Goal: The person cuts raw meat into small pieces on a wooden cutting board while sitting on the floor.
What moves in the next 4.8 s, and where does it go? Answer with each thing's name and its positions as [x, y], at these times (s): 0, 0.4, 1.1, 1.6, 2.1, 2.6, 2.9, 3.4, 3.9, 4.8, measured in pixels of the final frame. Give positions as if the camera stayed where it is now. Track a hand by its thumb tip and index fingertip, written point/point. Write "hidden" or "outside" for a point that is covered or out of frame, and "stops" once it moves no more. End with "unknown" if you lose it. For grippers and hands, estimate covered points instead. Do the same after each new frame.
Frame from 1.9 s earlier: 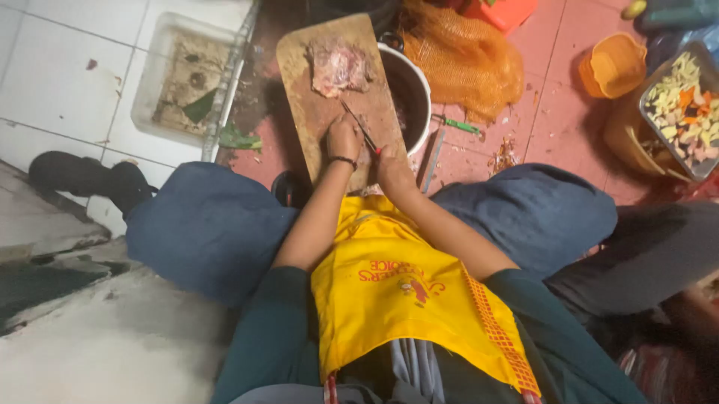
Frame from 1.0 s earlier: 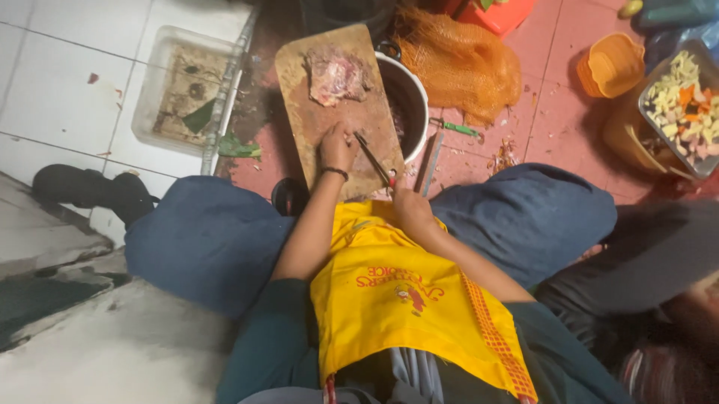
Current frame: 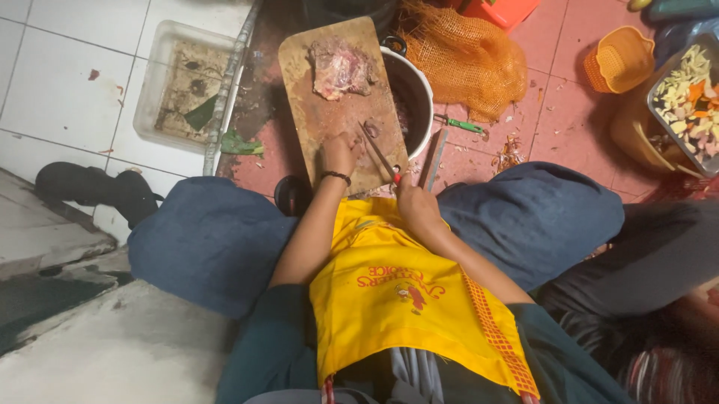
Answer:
red-handled knife: [384, 162] [379, 171] [376, 169] [382, 178] [402, 162] [388, 164] [373, 147] [376, 146] [384, 166] [382, 178]
small strip of raw meat: [356, 143] [350, 140] [352, 142] [352, 144] [372, 128] [371, 129] [370, 129] [372, 132] [375, 134] hidden
left hand: [359, 146]/[354, 146] [355, 143]/[351, 142] [361, 145]/[353, 144] [352, 139]/[348, 142] [368, 147]/[373, 136] [368, 145]/[366, 139] [365, 143]/[364, 138] [367, 148]/[365, 140] [365, 146]/[364, 145] [383, 120]/[382, 124]
right hand: [401, 187]/[407, 184] [389, 198]/[399, 195] [386, 199]/[396, 183] [395, 207]/[404, 202] [413, 191]/[424, 189] [403, 188]/[409, 185] [392, 175]/[391, 168] [395, 170]/[396, 167] [396, 186]/[401, 185] [396, 201]/[400, 192]

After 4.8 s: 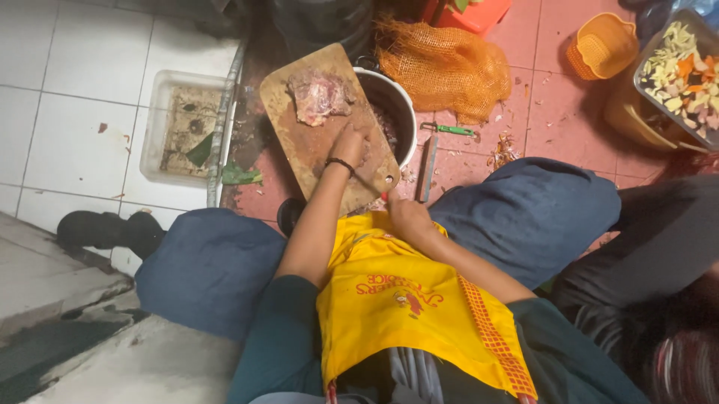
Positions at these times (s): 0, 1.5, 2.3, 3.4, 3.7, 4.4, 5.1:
red-handled knife: [373, 189] [376, 175] [372, 178] [360, 165] [373, 179] [365, 177] [391, 168]
left hand: [367, 133]/[367, 136] [347, 154]/[347, 152] [347, 159]/[343, 154] [347, 164]/[345, 157] [311, 155]/[307, 155] [340, 155]/[340, 155] [354, 151]/[360, 146]
right hand: [389, 208]/[393, 199] [397, 198]/[399, 195] [389, 201]/[397, 197] [382, 188]/[385, 180] [398, 200]/[399, 185] [378, 199]/[383, 188] [403, 196]/[414, 194]

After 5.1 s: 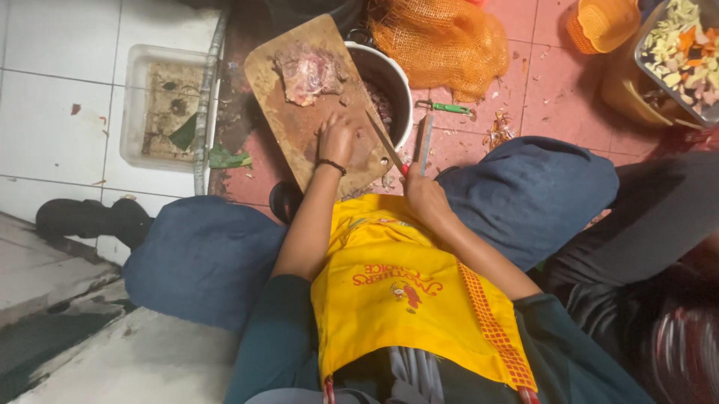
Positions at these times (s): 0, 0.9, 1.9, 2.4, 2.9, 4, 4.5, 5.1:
red-handled knife: [391, 149] [368, 151] [400, 123] [386, 113] [350, 126] [324, 94] stops
large slab of raw meat: [309, 75] [309, 75] [313, 72] [317, 77] [329, 103] stops
left hand: [353, 130]/[359, 125] [352, 129]/[351, 125] [292, 72]/[288, 51] [306, 85]/[303, 61] [315, 110]/[313, 99] [319, 110]/[317, 100] [324, 113]/[320, 107] [325, 109]/[316, 106]
right hand: [404, 178]/[415, 176] [387, 171]/[389, 167] [411, 144]/[413, 153] [401, 146]/[406, 136] [377, 161]/[377, 150] [351, 109]/[359, 103] [351, 112]/[356, 100] [349, 112]/[362, 104]

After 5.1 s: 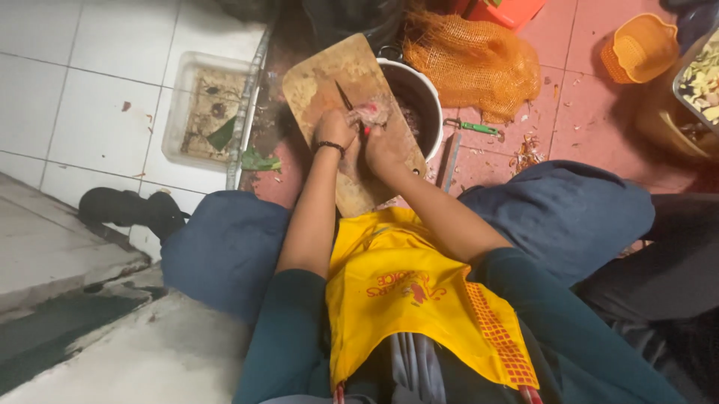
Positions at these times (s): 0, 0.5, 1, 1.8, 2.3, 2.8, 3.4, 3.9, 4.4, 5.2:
red-handled knife: [354, 112] [362, 120] [374, 145] [373, 144] [374, 144] [390, 146] [444, 141] [392, 130] [380, 136] [415, 139]
large slab of raw meat: [358, 118] [359, 111] [357, 118] [361, 125] [361, 128] [323, 113] [317, 95] stops
reddish chunk of raw meat: hidden hidden hidden hidden hidden [379, 118] [383, 113] [369, 154] [337, 140] [386, 147]
left hand: [355, 126]/[346, 122] [358, 117]/[355, 112] [352, 110]/[342, 108] [362, 132]/[356, 128] [370, 130]/[358, 121] [328, 101]/[319, 93] [392, 124]/[376, 89] [382, 162]/[368, 141] [360, 152]/[345, 134] [378, 144]/[374, 125]
right hand: [377, 130]/[391, 123] [383, 139]/[386, 139] [390, 165]/[393, 160] [391, 169]/[397, 153] [393, 171]/[396, 155] [405, 169]/[414, 168] [461, 170]/[470, 168] [419, 145]/[417, 131] [416, 147]/[387, 132] [429, 171]/[432, 164]

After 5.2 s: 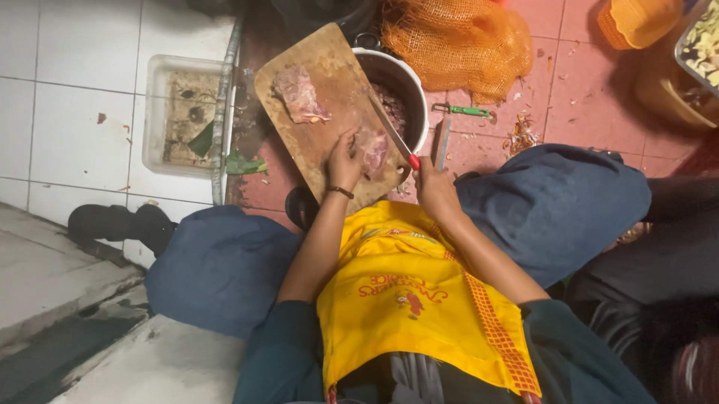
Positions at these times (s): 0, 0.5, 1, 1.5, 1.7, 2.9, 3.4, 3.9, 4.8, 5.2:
red-handled knife: [399, 140] [400, 143] [395, 151] [377, 159] [360, 137] [352, 127] [362, 133] [374, 163] [358, 130] [351, 123]
reddish chunk of raw meat: [371, 150] [366, 152] [362, 141] [361, 137] [362, 136] [356, 131] [349, 120] [355, 127] stops
left hand: [363, 147]/[357, 128] [356, 152]/[345, 127] [361, 158]/[342, 133] [361, 155]/[347, 133] [359, 152]/[348, 133] [356, 153]/[347, 133] [356, 141]/[345, 123] [349, 142]/[342, 126] [354, 138]/[345, 135] [355, 139]/[344, 129]
right hand: [416, 174]/[419, 165] [418, 179]/[417, 150] [410, 182]/[412, 163] [399, 185]/[401, 191] [383, 163]/[384, 161] [373, 152]/[376, 145] [387, 164]/[388, 152] [398, 190]/[404, 184] [377, 154]/[380, 143] [369, 148]/[374, 136]

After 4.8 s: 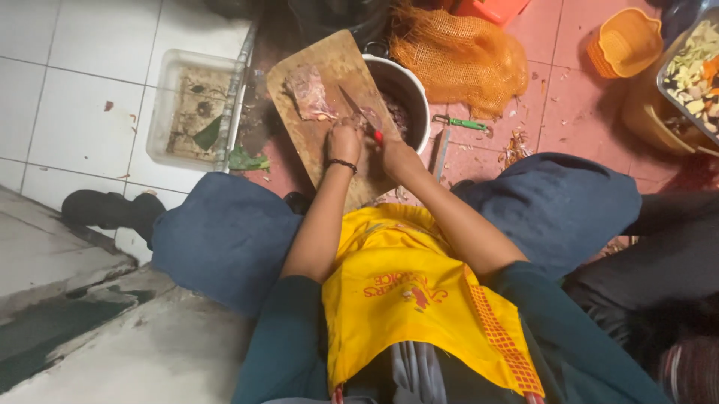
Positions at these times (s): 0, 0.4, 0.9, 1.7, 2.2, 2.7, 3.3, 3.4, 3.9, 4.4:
red-handled knife: [365, 119] [358, 113] [370, 135] [371, 143] [375, 142] [374, 142] [408, 138] [411, 136] [393, 151] [401, 145]
reddish chunk of raw meat: [368, 119] [365, 116] [366, 118] [367, 128] [376, 130] [376, 130] [369, 124] [373, 138] [376, 148] [380, 153]
small brownish piece of meat: hidden hidden hidden hidden [347, 133] [338, 133] [326, 132] stops
left hand: [359, 129]/[351, 125] [360, 129]/[351, 118] [360, 126]/[350, 120] [351, 126]/[343, 126] [355, 136]/[349, 138] [319, 105]/[310, 109] [366, 130]/[372, 117] [371, 130]/[373, 117] [372, 140]/[365, 122] [370, 134]/[367, 111]
right hand: [383, 144]/[385, 134] [374, 138]/[379, 128] [387, 159]/[390, 151] [388, 165]/[391, 137] [395, 171]/[397, 160] [389, 169]/[396, 161] [416, 166]/[425, 153] [418, 165]/[426, 154] [409, 179]/[409, 159] [418, 185]/[410, 155]

